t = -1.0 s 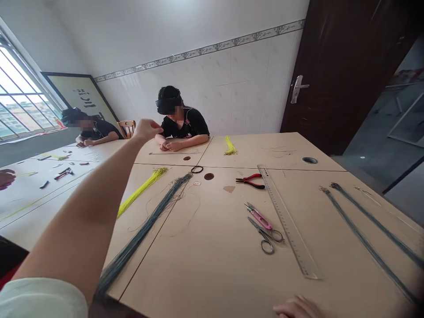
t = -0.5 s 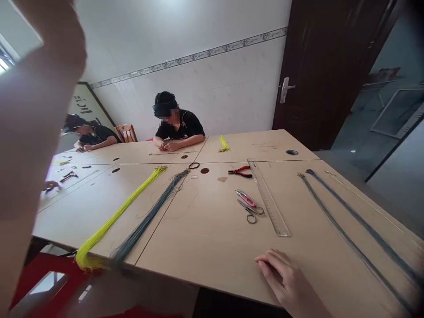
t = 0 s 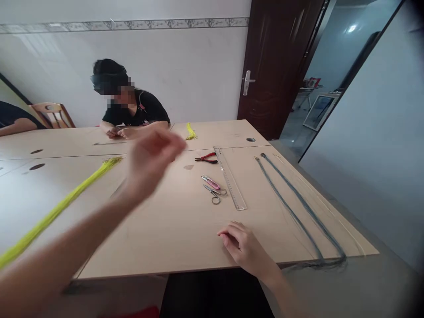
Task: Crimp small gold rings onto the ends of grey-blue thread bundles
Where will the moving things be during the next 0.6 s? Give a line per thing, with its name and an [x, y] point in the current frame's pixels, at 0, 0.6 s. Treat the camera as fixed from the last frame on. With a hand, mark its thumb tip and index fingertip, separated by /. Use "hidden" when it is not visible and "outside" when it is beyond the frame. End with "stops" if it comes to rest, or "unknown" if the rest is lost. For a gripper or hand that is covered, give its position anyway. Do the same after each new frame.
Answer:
right hand: [225, 234]/[221, 240] [223, 214]/[227, 196]

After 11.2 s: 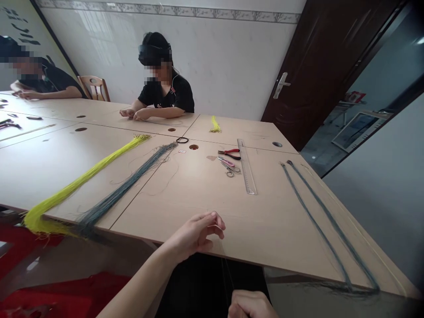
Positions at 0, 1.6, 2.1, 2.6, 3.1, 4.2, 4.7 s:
single grey-blue thread with gold tip: [224, 269] [216, 209] [224, 219] [224, 219] [226, 212] stops
left hand: [220, 213]/[222, 231] [207, 159]/[209, 160] [225, 177]/[223, 189] [229, 193]/[221, 202] [231, 181]/[227, 189] [229, 182]/[227, 188] [228, 185]/[226, 190]

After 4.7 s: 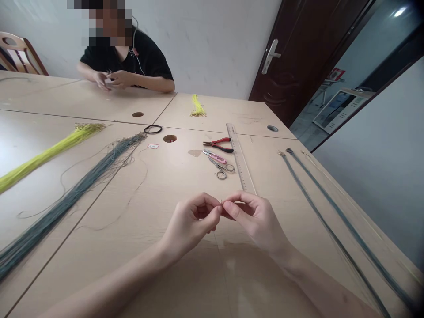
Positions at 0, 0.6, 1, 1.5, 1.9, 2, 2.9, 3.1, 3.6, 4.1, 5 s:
left hand: [220, 207]/[218, 216] [221, 211]/[221, 218] [221, 206]/[219, 216] [220, 214]/[219, 221] [223, 211]/[221, 218] [222, 211]/[220, 219] [215, 213]/[214, 220] [215, 215]/[213, 221] [223, 212]/[221, 221] [222, 210]/[222, 221] [220, 204]/[216, 215]
right hand: [224, 203]/[222, 210] [224, 207]/[227, 216] [227, 207]/[225, 213] [225, 204]/[224, 212] [225, 202]/[224, 210] [225, 202]/[224, 211] [221, 208]/[217, 212] [224, 209]/[221, 216] [228, 211]/[224, 217] [228, 209]/[226, 216] [246, 190]/[238, 187]

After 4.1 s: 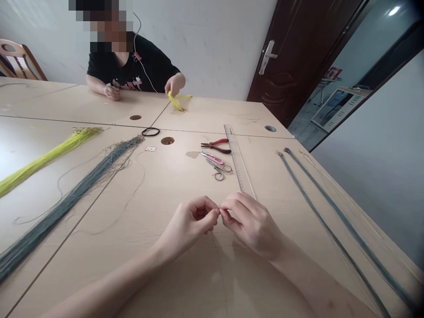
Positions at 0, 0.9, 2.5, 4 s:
clear plastic ruler: [238, 161] [239, 161] hidden [298, 271]
single grey-blue thread with gold tip: [218, 269] [219, 264] [232, 297] [239, 292]
left hand: [218, 211]/[218, 222] [216, 205]/[213, 216] [229, 229]/[226, 242] [240, 265]/[242, 281]
right hand: [225, 210]/[222, 217] [243, 190]/[235, 187] unknown

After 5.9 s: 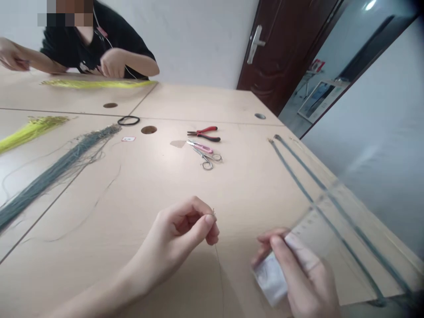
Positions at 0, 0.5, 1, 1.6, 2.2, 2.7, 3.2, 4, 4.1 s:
clear plastic ruler: [338, 199] [254, 193] [250, 215] stops
single grey-blue thread with gold tip: [221, 269] [219, 271] [222, 296] [223, 305] [218, 304] [241, 264] stops
left hand: [215, 215]/[214, 235] [215, 215]/[213, 233] [222, 243]/[224, 257] [229, 253]/[231, 266] [230, 258]/[233, 272] [236, 261]/[239, 277] [234, 265]/[235, 279] [235, 262]/[238, 275] [235, 261]/[238, 276]
right hand: [269, 236]/[263, 245] [257, 239]/[266, 264] [274, 274]/[260, 281] [244, 254]/[241, 261] [246, 247]/[243, 268] [247, 257]/[245, 274] [253, 251]/[251, 281] [245, 267]/[246, 276] [246, 266]/[246, 276]

